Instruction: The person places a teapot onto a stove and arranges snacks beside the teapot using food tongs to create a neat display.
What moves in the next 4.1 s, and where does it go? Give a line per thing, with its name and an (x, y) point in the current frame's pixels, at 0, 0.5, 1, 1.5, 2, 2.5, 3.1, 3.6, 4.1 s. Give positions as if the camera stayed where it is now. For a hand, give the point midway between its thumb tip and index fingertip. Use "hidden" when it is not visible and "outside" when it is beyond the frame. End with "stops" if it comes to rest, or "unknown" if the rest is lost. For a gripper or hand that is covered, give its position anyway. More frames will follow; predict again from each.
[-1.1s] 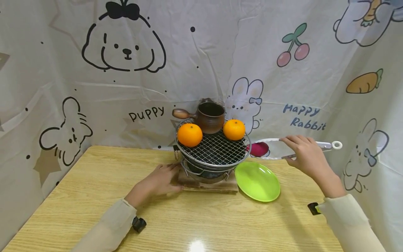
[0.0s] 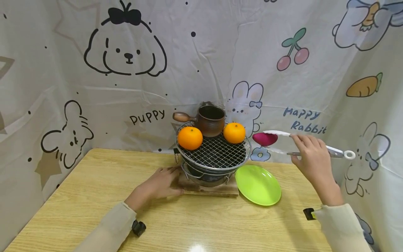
purple sweet potato: (264, 139) (266, 126) (256, 119) (244, 119) (237, 121) (226, 130) (220, 138) (217, 142) (218, 144)
white and metal food tongs: (305, 147) (306, 141) (300, 135) (290, 130) (284, 130) (274, 134) (266, 139) stops
right hand: (291, 145) (292, 138) (285, 131) (276, 129) (270, 130) (261, 134) (254, 139) stops

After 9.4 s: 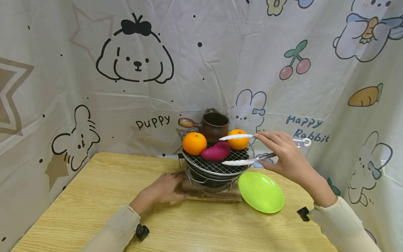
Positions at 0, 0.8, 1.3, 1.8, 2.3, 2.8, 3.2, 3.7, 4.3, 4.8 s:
white and metal food tongs: (265, 147) (265, 147) (262, 145) (261, 143) (262, 143) (266, 143) (274, 140) (286, 140) (295, 140) (301, 144)
right hand: (256, 148) (256, 148) (253, 147) (253, 145) (253, 144) (259, 143) (268, 141) (279, 140) (287, 137) (292, 139)

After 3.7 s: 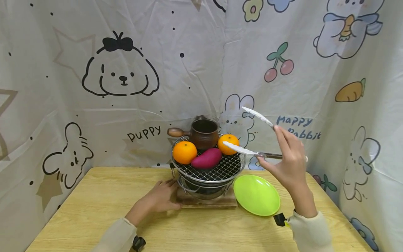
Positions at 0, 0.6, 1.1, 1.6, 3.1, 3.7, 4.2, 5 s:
white and metal food tongs: (272, 141) (281, 141) (289, 144) (291, 155) (291, 174) (291, 178) (293, 181) (294, 184)
right hand: (265, 142) (273, 139) (280, 140) (283, 148) (283, 174) (283, 179) (284, 182) (284, 186)

